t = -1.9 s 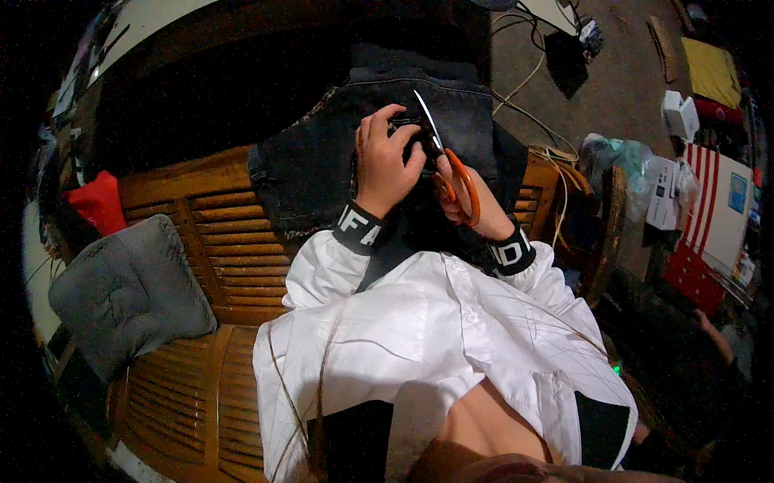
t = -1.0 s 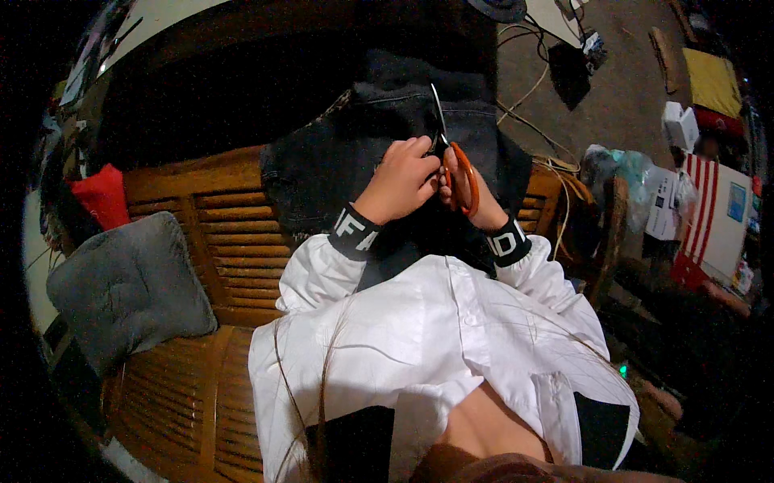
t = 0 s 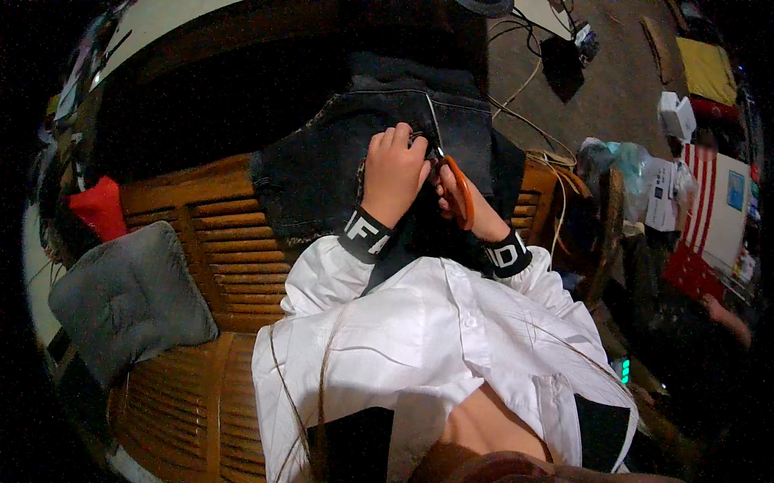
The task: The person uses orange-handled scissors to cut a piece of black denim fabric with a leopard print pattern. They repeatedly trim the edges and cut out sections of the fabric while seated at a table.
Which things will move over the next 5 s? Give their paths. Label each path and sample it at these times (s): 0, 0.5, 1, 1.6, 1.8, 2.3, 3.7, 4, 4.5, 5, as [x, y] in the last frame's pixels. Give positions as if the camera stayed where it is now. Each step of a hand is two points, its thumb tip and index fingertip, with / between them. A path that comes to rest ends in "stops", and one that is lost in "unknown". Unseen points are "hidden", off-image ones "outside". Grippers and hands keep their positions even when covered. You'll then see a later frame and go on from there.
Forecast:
orange-handled scissors: [444, 162] [442, 164] [442, 170] [468, 202] [516, 196] [495, 158] [444, 158] stops
left hand: [425, 160]/[421, 148] [431, 180]/[426, 178] [429, 178]/[422, 172] [418, 150]/[410, 140] [422, 150]/[411, 144] [420, 155]/[419, 144] [422, 139]/[420, 132] [426, 137]/[422, 130] [432, 148]/[427, 140] [429, 143]/[419, 139]
right hand: [440, 167]/[434, 179] [440, 167]/[433, 183] [431, 178]/[431, 193] [465, 214]/[461, 227] [479, 194]/[488, 201] [474, 161]/[492, 154] [446, 167]/[429, 185] [444, 168]/[430, 182] [435, 170]/[433, 188] [436, 170]/[432, 187]

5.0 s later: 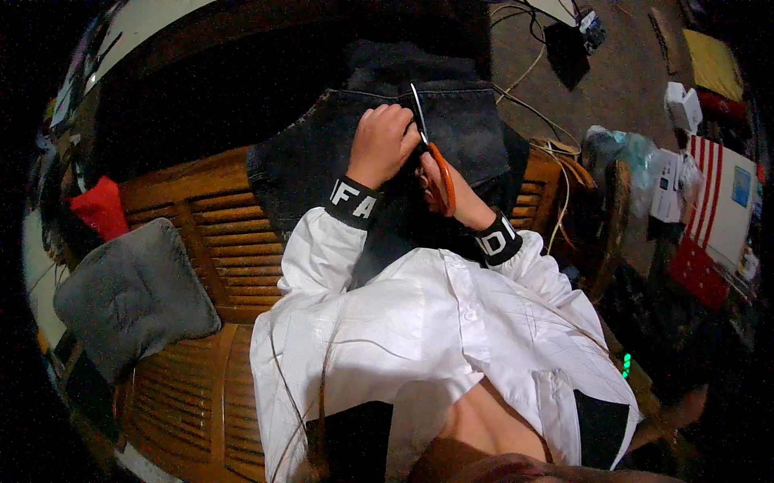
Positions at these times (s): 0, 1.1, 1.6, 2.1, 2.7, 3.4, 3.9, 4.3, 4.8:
orange-handled scissors: [429, 147] [435, 143] [428, 130] [426, 122] [437, 133] [436, 138] [437, 134] [435, 140] [444, 133]
left hand: [415, 127]/[405, 123] [411, 127]/[404, 122] [402, 129]/[399, 112] [409, 127]/[408, 122] [423, 137]/[418, 135] [424, 150]/[421, 144] [424, 161]/[424, 153] stops
right hand: [421, 154]/[419, 172] [429, 144]/[429, 171] [433, 129]/[427, 162] [426, 125]/[420, 154] [429, 140]/[425, 157] [426, 140]/[426, 160] [422, 140]/[425, 156] [419, 145]/[428, 164] [430, 135]/[429, 156]

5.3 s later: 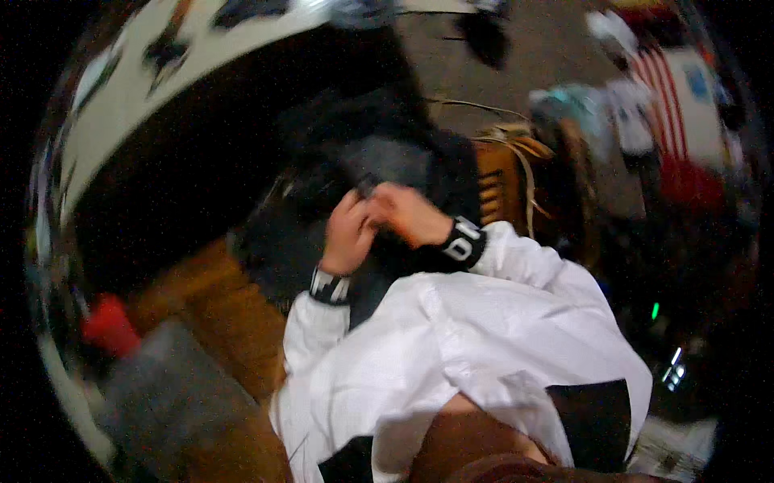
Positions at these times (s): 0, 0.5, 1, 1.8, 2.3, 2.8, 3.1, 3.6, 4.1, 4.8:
orange-handled scissors: [387, 211] [348, 211] [358, 201] [459, 207] [425, 214] [446, 219] [453, 212] [452, 219] [451, 215] [449, 213]
black denim garment with leopard lining: [296, 235] [285, 234] [314, 230] [359, 240] [359, 240] [359, 240] [359, 240] [359, 240] [359, 240] [329, 260]
rectangular black denim piece: [389, 163] [359, 173] [380, 178] [390, 161] [370, 185] [302, 57] outside [262, 8] hidden hidden
left hand: [371, 222]/[375, 210] [333, 232]/[332, 220] [357, 229]/[353, 215] [336, 202]/[339, 178] [323, 191]/[335, 184] [270, 44]/[268, 42] outside [239, 21]/[239, 32] [249, 29]/[248, 34] [299, 311]/[302, 313]
right hand: [367, 207]/[372, 212] [343, 229]/[365, 229] [352, 206]/[364, 214] [453, 206]/[452, 218] [421, 232]/[423, 233] [429, 236]/[433, 244] [435, 227]/[441, 237] [435, 233]/[442, 241] [433, 228]/[435, 235] [421, 214]/[426, 219]

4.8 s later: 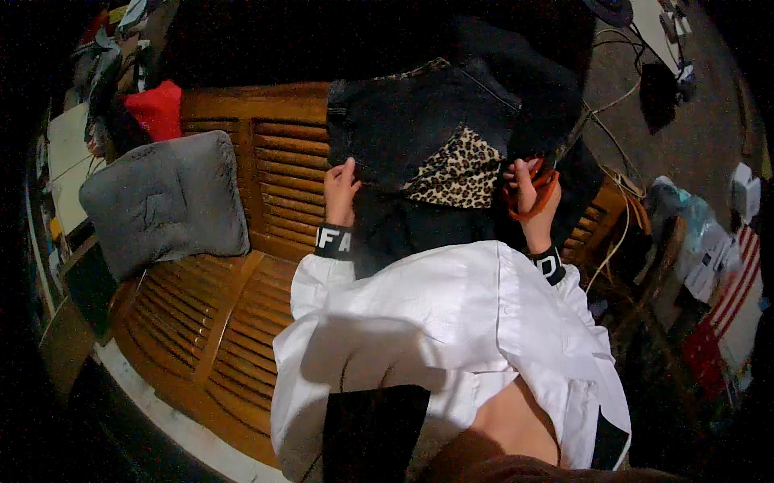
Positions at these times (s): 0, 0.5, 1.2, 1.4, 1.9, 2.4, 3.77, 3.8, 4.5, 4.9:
orange-handled scissors: [543, 181] [522, 157] [510, 149] [511, 152] [513, 172] [657, 204] [529, 210] stops
black denim garment with leopard lining: [417, 135] [418, 130] [420, 129] [423, 127] [478, 117] [517, 104] stops
left hand: [348, 162]/[349, 166] [359, 168]/[344, 155] [364, 148]/[371, 139] [360, 136]/[376, 126] [389, 136]/[433, 113] [504, 157]/[502, 136] [493, 156]/[507, 143] [494, 159]/[509, 146] [509, 172]/[520, 162] [514, 174]/[522, 166]
right hand: [521, 162]/[521, 170] [500, 153]/[510, 153] [486, 153]/[502, 153] [483, 154]/[501, 155] [502, 162]/[498, 156] [621, 183]/[634, 167] [522, 221]/[505, 230] [521, 216]/[505, 227] [512, 220]/[502, 223] [516, 213]/[503, 226]

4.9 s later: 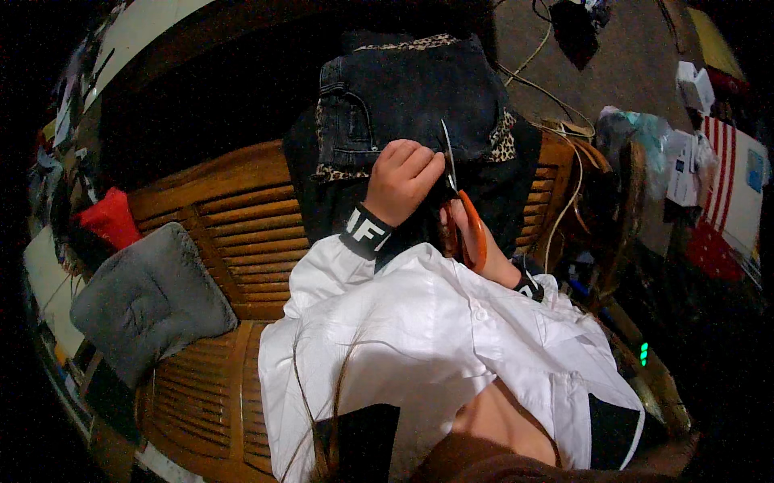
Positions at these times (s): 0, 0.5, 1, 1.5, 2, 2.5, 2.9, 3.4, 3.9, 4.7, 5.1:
orange-handled scissors: [460, 194] [459, 198] [457, 190] [454, 194] [454, 182] [450, 190] [449, 180] [450, 186] [447, 166] [455, 196] [480, 222]
left hand: [435, 169]/[441, 158] [429, 161]/[435, 150] [431, 166]/[437, 158] [427, 166]/[432, 156] [427, 168]/[436, 158] [425, 166]/[430, 154] [424, 167]/[432, 152] [419, 163]/[427, 149] [421, 161]/[428, 150] [411, 161]/[425, 133] [415, 164]/[421, 149]
right hand: [451, 206]/[443, 222] [450, 205]/[442, 222] [447, 199]/[447, 218] [443, 201]/[441, 218] [441, 191]/[441, 208] [438, 199]/[443, 213] [436, 190]/[441, 203] [435, 196]/[435, 210] [438, 175]/[429, 190] [448, 214]/[439, 217] [474, 246]/[461, 241]

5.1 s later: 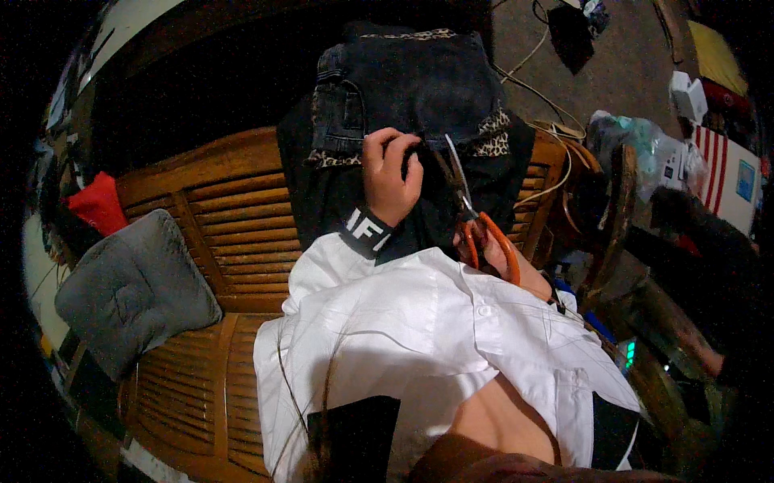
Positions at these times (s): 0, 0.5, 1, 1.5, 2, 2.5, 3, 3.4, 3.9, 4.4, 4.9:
orange-handled scissors: [473, 215] [470, 192] [468, 184] [464, 190] [448, 169] [451, 158] [448, 163] [444, 161] [455, 157] [449, 157] [461, 147]
left hand: [409, 155]/[417, 139] [431, 146]/[433, 150] [428, 159]/[424, 151] [421, 163]/[424, 153] [425, 159]/[425, 153] [428, 161]/[428, 155] [426, 158]/[422, 153] [420, 152]/[413, 138] [432, 166]/[434, 150] [412, 143]/[413, 130] [437, 161]/[437, 158]
right hand: [467, 238]/[453, 234] [476, 203]/[456, 215] [476, 194]/[452, 213] [474, 198]/[452, 224] [449, 173]/[427, 190] [445, 165]/[437, 186] [443, 170]/[434, 191] [441, 174]/[427, 180] [445, 162]/[435, 181] [438, 164]/[433, 182] [455, 152]/[438, 163]

